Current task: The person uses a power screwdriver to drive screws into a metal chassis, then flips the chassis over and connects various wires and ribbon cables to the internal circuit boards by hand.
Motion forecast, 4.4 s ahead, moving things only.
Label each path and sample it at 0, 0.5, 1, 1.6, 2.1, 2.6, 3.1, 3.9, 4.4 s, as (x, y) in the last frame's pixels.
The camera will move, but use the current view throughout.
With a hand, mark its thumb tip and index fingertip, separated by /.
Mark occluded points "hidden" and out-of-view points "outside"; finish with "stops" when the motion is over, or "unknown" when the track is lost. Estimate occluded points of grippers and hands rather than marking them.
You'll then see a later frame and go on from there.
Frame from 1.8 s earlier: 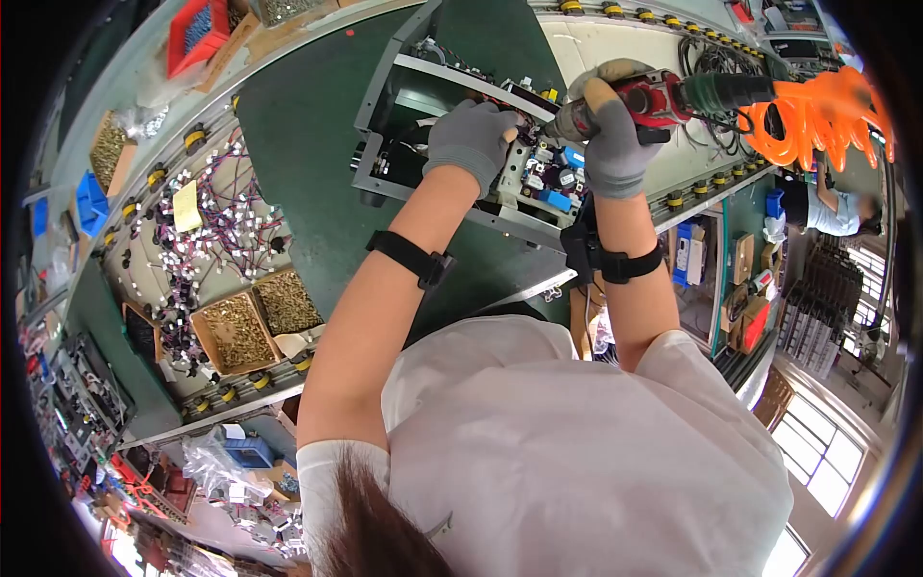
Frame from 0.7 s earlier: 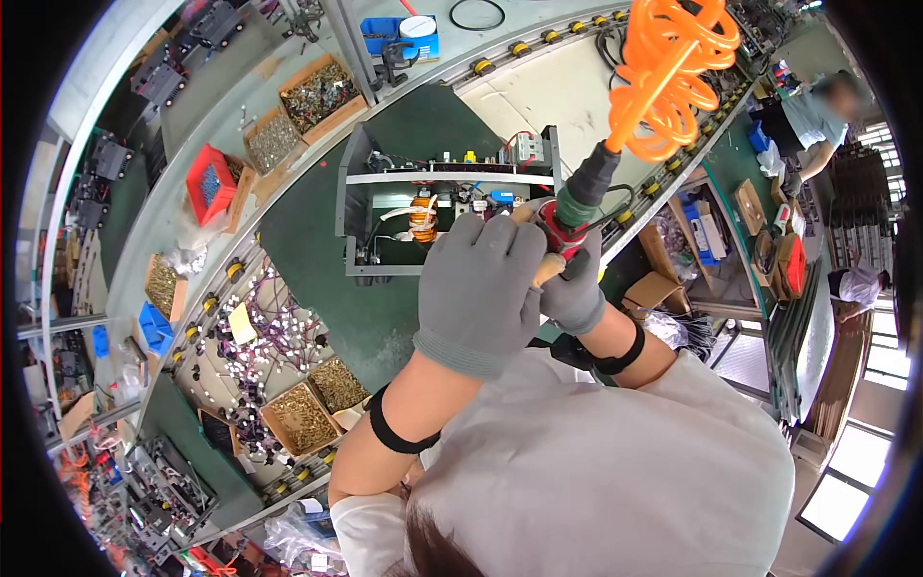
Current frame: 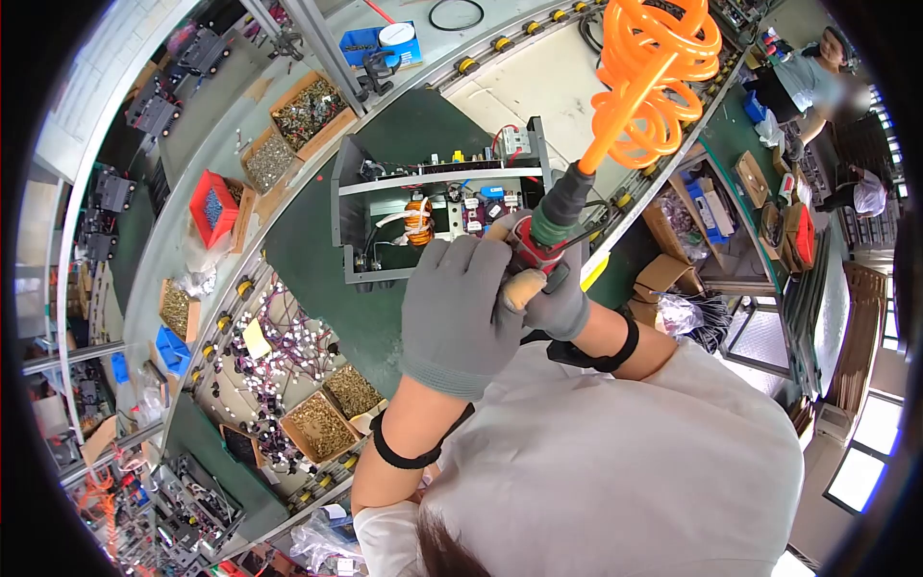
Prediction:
red pneumatic screwdriver: (537, 242) (532, 251) (533, 242) (477, 315) (395, 437) (423, 454) (522, 375) (606, 322) (591, 303)
left hand: (538, 282)/(504, 255) (531, 287)/(503, 272) (506, 311)/(497, 280) (449, 397)/(423, 365) (322, 414)/(305, 416) (325, 434)/(323, 424) (291, 426)/(291, 425) (441, 311)/(469, 312) (451, 296)/(466, 295)
right hand: (506, 273)/(497, 236) (499, 283)/(510, 240) (512, 279)/(506, 232) (531, 299)/(466, 285) (383, 432)/(381, 408) (407, 448)/(412, 421) (495, 370)/(500, 336) (628, 318)/(630, 262) (608, 299)/(605, 247)

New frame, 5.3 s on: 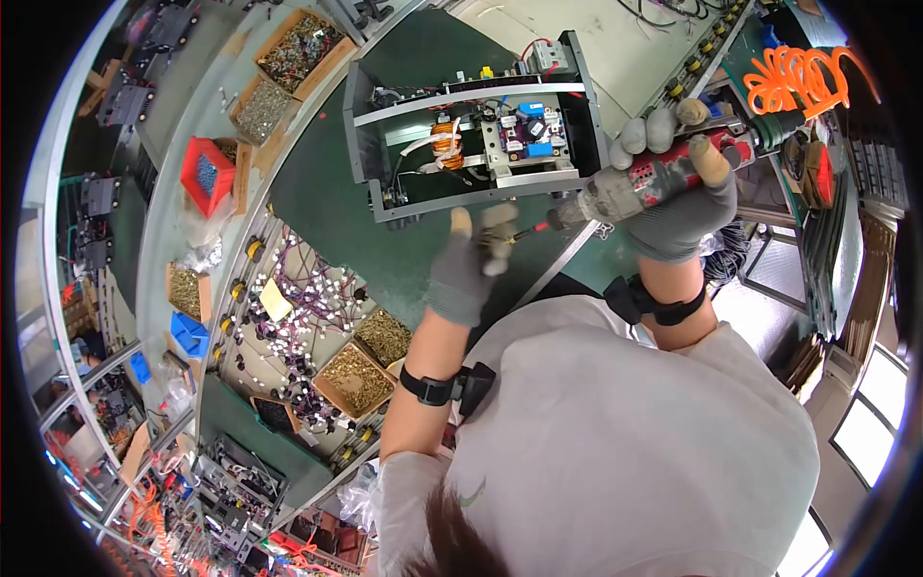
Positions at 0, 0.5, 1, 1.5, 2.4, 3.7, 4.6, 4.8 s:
red pneumatic screwdriver: (663, 176) (676, 130) (603, 95) (580, 95) (544, 135) (689, 146) (735, 181) (733, 179)
left hand: (458, 206)/(503, 207) (459, 172)/(472, 168) (473, 161)/(476, 155) (469, 159)/(484, 151) (452, 167)/(456, 164) (499, 175)/(514, 170) (551, 173)/(565, 169) (550, 173)/(565, 173)
right hand: (706, 150)/(690, 115) (698, 109)/(692, 83) (617, 66)/(598, 64) (574, 71)/(566, 61) (497, 147)/(498, 119) (686, 130)/(687, 102) (738, 179)/(739, 141) (744, 172)/(743, 135)

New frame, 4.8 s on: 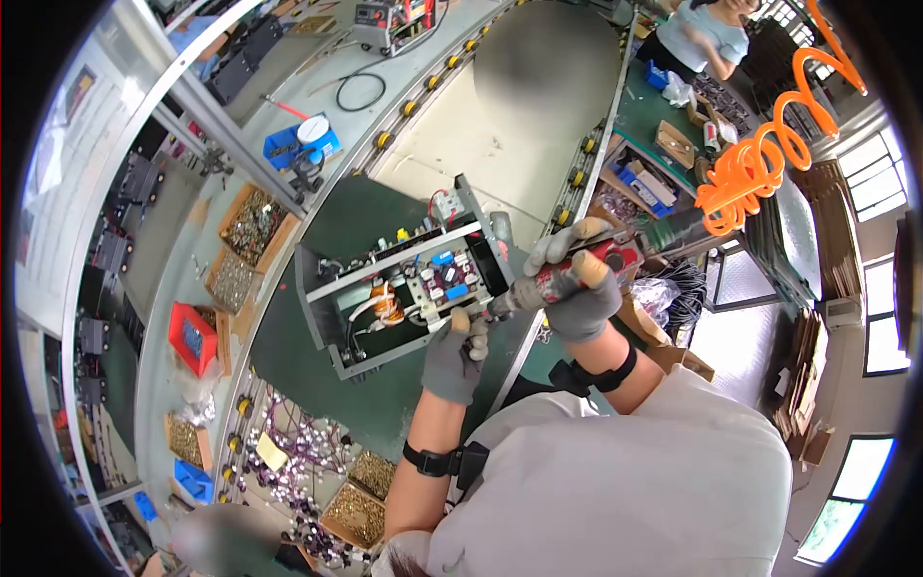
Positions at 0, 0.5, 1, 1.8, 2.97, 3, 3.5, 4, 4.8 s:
red pneumatic screwdriver: (580, 271) (572, 266) (562, 253) (499, 227) (446, 251) (448, 252) (439, 258) (520, 225) (575, 238)
left hand: (458, 313)/(474, 308) (449, 312)/(466, 295) (439, 307)/(461, 312) (409, 281)/(422, 274) (406, 269)/(411, 269) (408, 271)/(413, 272) (409, 268)/(413, 264) (424, 288)/(428, 277) (455, 278)/(472, 279)
right hand: (586, 262)/(581, 229) (585, 251)/(579, 221) (582, 229)/(574, 203) (492, 207)/(491, 190) (417, 271)/(414, 248) (419, 275)/(416, 250) (409, 277)/(411, 256) (507, 215)/(507, 187) (573, 227)/(571, 202)

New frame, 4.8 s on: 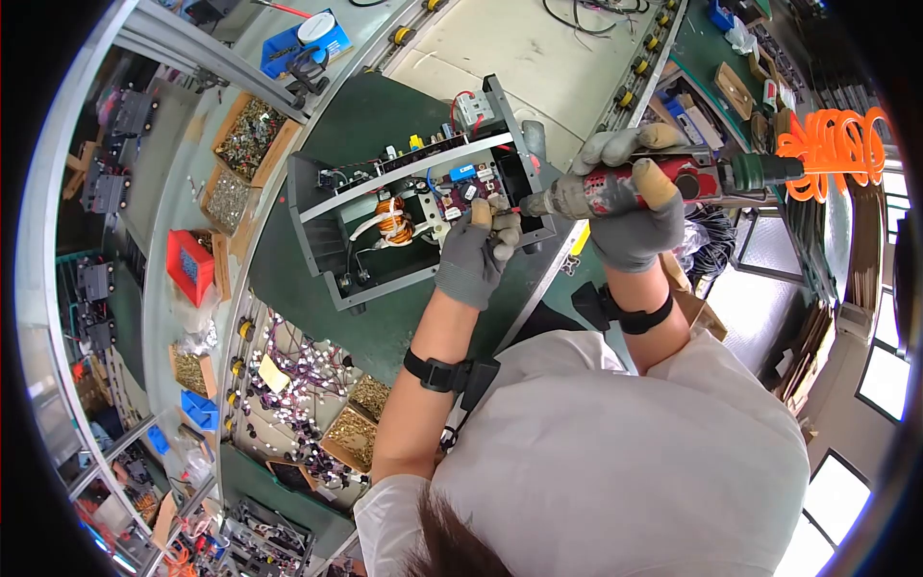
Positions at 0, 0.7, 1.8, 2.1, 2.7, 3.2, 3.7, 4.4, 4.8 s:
red pneumatic screwdriver: (645, 186) (667, 148) (571, 140) (544, 155) (521, 160) (489, 167) (527, 126) (514, 87) (499, 225)
gray metal chassis with circuit boards: (415, 202) (423, 197) (418, 191) (412, 191) (410, 196) (417, 205) (393, 209) (406, 199) (363, 192)
left hand: (476, 202)/(497, 204) (491, 158)/(491, 138) (472, 162)/(484, 161) (478, 164)/(486, 160) (480, 152)/(493, 153) (491, 151)/(490, 147) (330, 189)/(313, 173) (296, 237)/(289, 234) (312, 306)/(293, 300)
right hand: (645, 172)/(646, 137) (669, 142)/(667, 115) (554, 152)/(565, 127) (521, 172)/(532, 147) (510, 174)/(523, 145) (497, 164)/(507, 143) (544, 97)/(550, 75) (507, 121)/(511, 103) (484, 227)/(500, 182)

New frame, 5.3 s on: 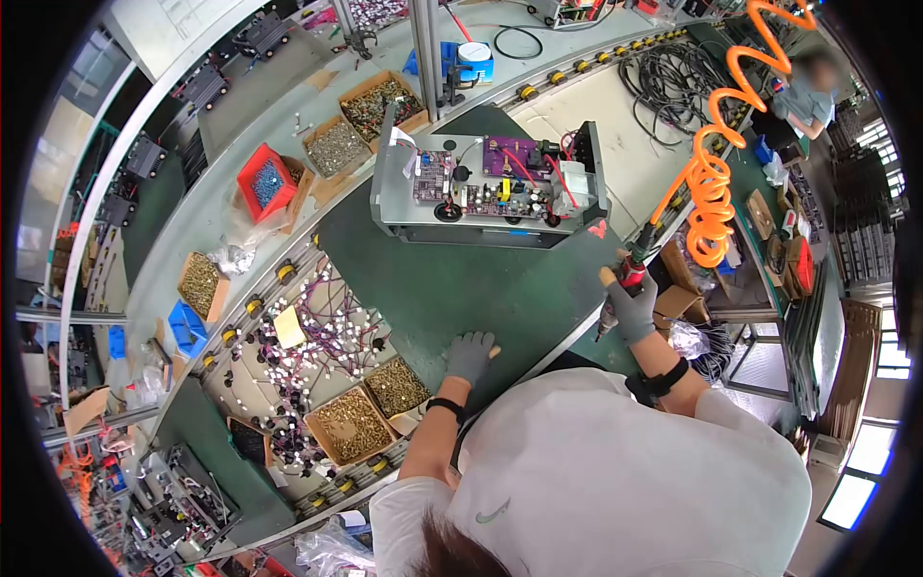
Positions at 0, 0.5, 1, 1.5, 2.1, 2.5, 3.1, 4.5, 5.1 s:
red pneumatic screwdriver: (625, 286) (645, 315) (626, 317) (617, 325) (600, 338) hidden hidden hidden hidden
gray metal chassis with circuit boards: (490, 185) (490, 185) (490, 185) (490, 185) (486, 186) (483, 266) stops
white ribbon cable: (405, 140) (405, 140) (405, 140) (405, 140) (405, 140) (405, 140) (446, 173) stops
left hand: (495, 352)/(487, 341) (480, 359)/(472, 353) (440, 356)/(448, 357) (355, 430)/(362, 432) (339, 423)/(321, 418) (443, 263)/(429, 248) (473, 219)/(452, 204) (425, 201)/(418, 204) (430, 201)/(418, 212)
right hand: (604, 276)/(617, 253) (629, 315)/(637, 301) (614, 324)/(617, 310) (587, 315)/(588, 300) (601, 214)/(589, 206) (535, 375)/(528, 363) (459, 186)/(450, 175) (455, 190)/(447, 185) (451, 193)/(457, 199)

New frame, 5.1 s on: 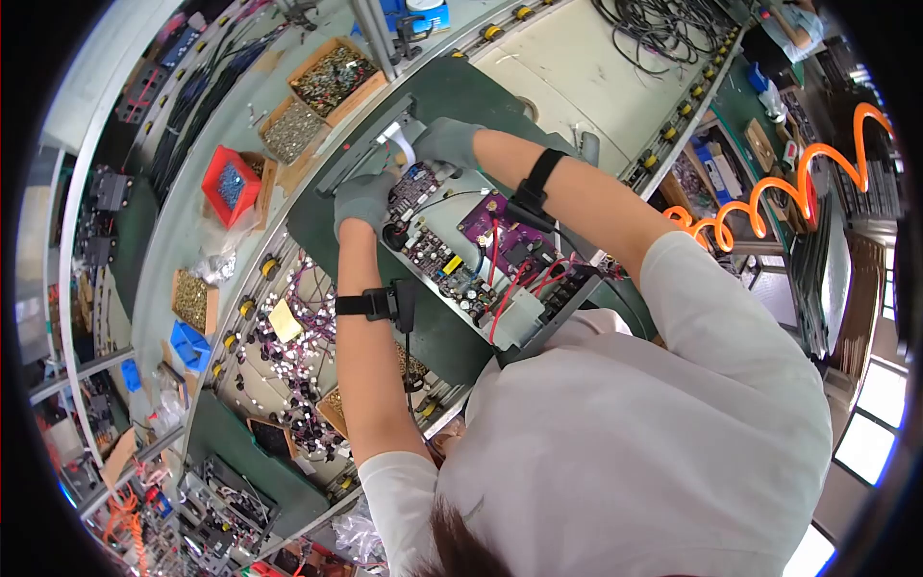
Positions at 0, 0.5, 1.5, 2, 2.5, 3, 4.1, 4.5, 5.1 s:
gray metal chassis with circuit boards: (461, 238) (464, 239) (455, 244) (445, 250) (447, 246) (454, 240) stops
pink wire with ring terminal: hidden (551, 272) (543, 271) (518, 291) (548, 262) (575, 264) (575, 264) (575, 264) hidden
white sleeved cable: hidden hidden hidden hidden (572, 257) (573, 254) (560, 247) (557, 240) (476, 248)
left hand: (393, 173)/(384, 186) (384, 190)/(374, 186) (536, 255)/(554, 260) (506, 287)/(532, 273) (547, 248)/(548, 251) (537, 276)/(554, 263) (529, 247)/(538, 234) (532, 224)/(521, 215) (475, 259)/(463, 238)
right hand: (415, 161)/(424, 165) (460, 141)/(469, 141) (563, 250)/(550, 246) (555, 267)/(559, 264) (559, 273)/(562, 273) (556, 267)/(547, 268) (568, 261)/(555, 269) (554, 243)/(545, 241) (491, 250)/(488, 247)

